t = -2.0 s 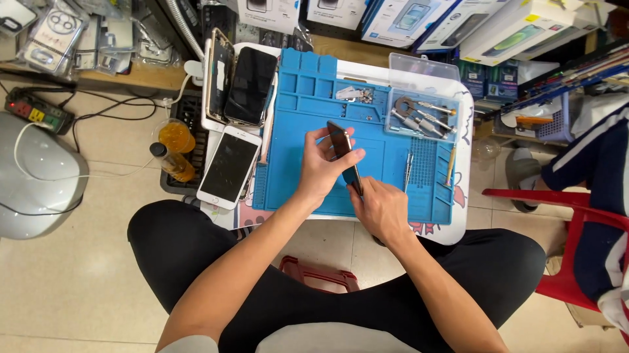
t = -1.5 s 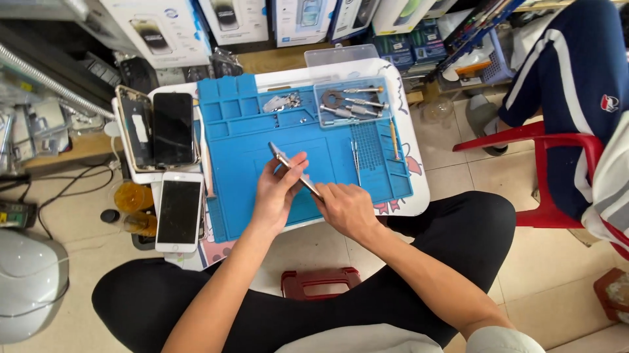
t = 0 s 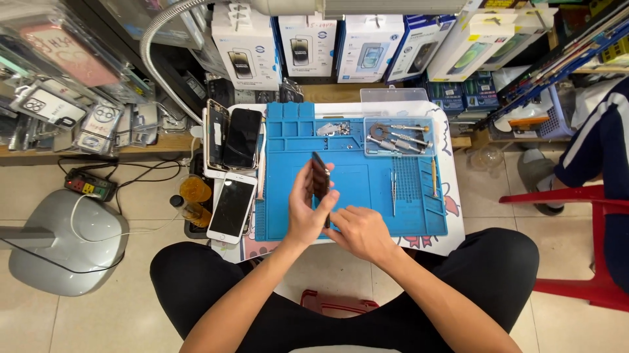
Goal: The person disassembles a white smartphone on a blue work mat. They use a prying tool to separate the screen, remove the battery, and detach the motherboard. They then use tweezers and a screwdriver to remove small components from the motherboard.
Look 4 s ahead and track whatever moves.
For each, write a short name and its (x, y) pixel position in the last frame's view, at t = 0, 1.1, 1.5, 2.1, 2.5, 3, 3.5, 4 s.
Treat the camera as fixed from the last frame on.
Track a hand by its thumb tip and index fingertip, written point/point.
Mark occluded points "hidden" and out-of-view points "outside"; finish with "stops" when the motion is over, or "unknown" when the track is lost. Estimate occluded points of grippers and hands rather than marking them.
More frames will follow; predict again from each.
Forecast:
black smartphone: (320, 186) (251, 130) (246, 129) (247, 128) (248, 125) (248, 126) (241, 138) (241, 138)
left hand: (339, 192)/(317, 158) (267, 141)/(236, 127) (263, 139)/(230, 125) (266, 134)/(231, 106) (261, 130)/(237, 102) (267, 136)/(241, 110) (238, 207)/(207, 197) (258, 215)/(223, 194)
right hand: (325, 223)/(337, 226) (319, 228)/(324, 214) (322, 226)/(326, 216) (323, 226)/(324, 214) (325, 225)/(326, 215) (328, 224)/(329, 217) (336, 232)/(331, 227) (336, 240)/(331, 232)

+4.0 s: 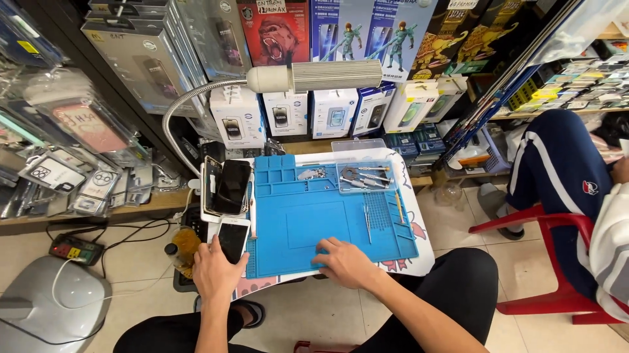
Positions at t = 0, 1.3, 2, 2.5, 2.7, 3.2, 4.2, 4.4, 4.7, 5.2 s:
white smartphone: (232, 242) (308, 229) (327, 214) (329, 229) (334, 221) (305, 199) (299, 209) (302, 213) (300, 210) (295, 207)
metal tweezers: (368, 223) (368, 223) (368, 223) (367, 212) (365, 216) (346, 213) (329, 232) stops
left hand: (247, 254)/(214, 237) (305, 232)/(302, 219) (332, 260)/(322, 215) (342, 263)/(322, 228) (342, 256)/(324, 222) (319, 226)/(296, 210) (326, 224)/(301, 220) (329, 229)/(306, 225) (323, 223)/(302, 223) (319, 221)/(296, 219)
right hand: (320, 269)/(315, 263) (309, 271)/(315, 266) (344, 221)/(352, 240) (362, 213)/(372, 211) (363, 220)/(372, 218) (349, 216)/(347, 214) (329, 229)/(318, 224) (332, 232)/(321, 229) (328, 232)/(317, 227) (326, 234)/(316, 226)

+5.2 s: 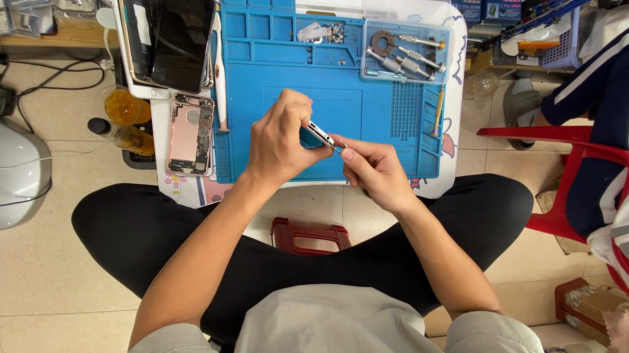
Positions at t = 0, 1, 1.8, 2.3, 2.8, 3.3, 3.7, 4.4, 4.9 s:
white smartphone: (316, 134) (318, 119) (317, 122) (316, 126) (307, 129) (318, 123) (312, 130) (319, 122) (315, 121)
metal tweezers: (340, 148) (349, 141) (343, 158) (336, 146) (331, 161) (343, 143) (338, 162) (352, 157) (350, 157)
left hand: (336, 130)/(302, 128) (343, 136)/(308, 96) (336, 144)/(308, 102) (337, 148)/(301, 100) (332, 149)/(303, 110) (344, 146)/(299, 105) (340, 149)/(296, 109) (341, 141)/(312, 92) (333, 143)/(302, 95)
right hand: (343, 152)/(328, 136) (349, 143)/(338, 134) (344, 148)/(342, 146) (334, 148)/(339, 137) (329, 148)/(321, 141) (340, 144)/(335, 137) (339, 148)/(323, 133) (349, 141)/(339, 135) (345, 139)/(335, 131)

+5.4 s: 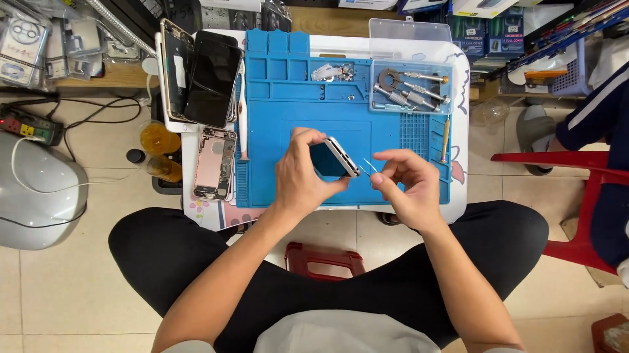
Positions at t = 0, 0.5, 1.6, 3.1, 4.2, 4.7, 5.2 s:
white smartphone: (333, 159) (335, 166) (333, 165) (336, 196) (332, 185) (337, 181) (330, 182)
metal tweezers: (374, 171) (367, 184) (361, 178) (400, 177) stops
left hand: (347, 175)/(320, 141) (351, 184)/(320, 152) (347, 182)/(316, 150) (334, 214)/(337, 187) (339, 198)/(340, 169) (339, 199)/(345, 165) (333, 200)/(341, 165)
right hand: (371, 174)/(374, 157) (364, 185)/(363, 173) (357, 182)/(358, 173) (360, 210)/(344, 194) (366, 196)/(350, 187) (369, 195)/(355, 178) (357, 201)/(343, 177)

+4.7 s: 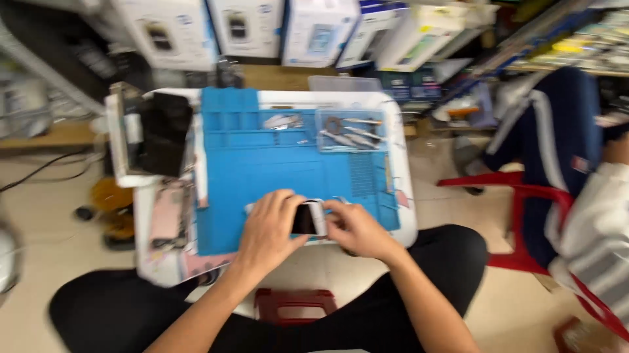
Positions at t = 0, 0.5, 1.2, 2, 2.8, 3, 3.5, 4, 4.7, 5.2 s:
white smartphone: (298, 218) (291, 219) (294, 209) (309, 204) (309, 194) (314, 195) (318, 194) (307, 194) (308, 202) (305, 205)
metal tweezers: (346, 202) (349, 201) (353, 201) hidden hidden hidden hidden hidden (351, 189) (320, 178)
left hand: (302, 235)/(303, 201) (296, 237)/(299, 202) (291, 232)/(292, 196) (308, 227)/(310, 190) (291, 208)/(294, 183) (301, 219)/(302, 178) (292, 195)/(298, 164) (280, 181)/(283, 168) (285, 180)/(289, 170) (281, 181)/(288, 171)
right hand: (329, 228)/(313, 213) (318, 234)/(303, 213) (349, 204)/(350, 191) (352, 196)/(346, 179) (316, 221)/(325, 183) (320, 217)/(326, 182) (317, 221)/(332, 160) (324, 218)/(328, 182) (355, 202)/(364, 196) (325, 185)/(324, 174)

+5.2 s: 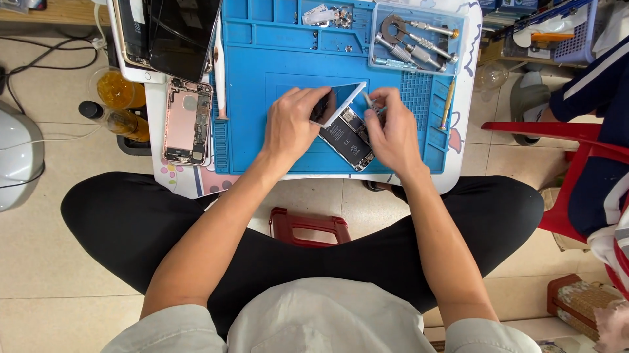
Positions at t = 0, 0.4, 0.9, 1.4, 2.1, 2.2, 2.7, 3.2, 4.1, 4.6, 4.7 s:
white smartphone: (345, 135) (341, 133) (339, 134) (340, 134) (338, 136) (337, 137) (334, 135) (333, 132) stops
metal tweezers: (371, 104) (357, 112) (357, 114) (355, 114) (352, 116) (351, 117) stops
left hand: (320, 101)/(331, 89) (330, 100)/(330, 92) (331, 99)/(329, 92) (331, 99)/(330, 93) (332, 100)/(328, 94) (332, 99)/(329, 94) (327, 98)/(327, 100) (319, 98)/(326, 87) (317, 96)/(323, 92) (315, 96)/(315, 104) (313, 96)/(312, 106)
right hand: (372, 113)/(374, 99) (350, 111)/(349, 103) (350, 114)/(346, 105) (349, 109)/(346, 106) (348, 113)/(343, 110) (347, 113)/(342, 108) (346, 111)/(342, 109) stops

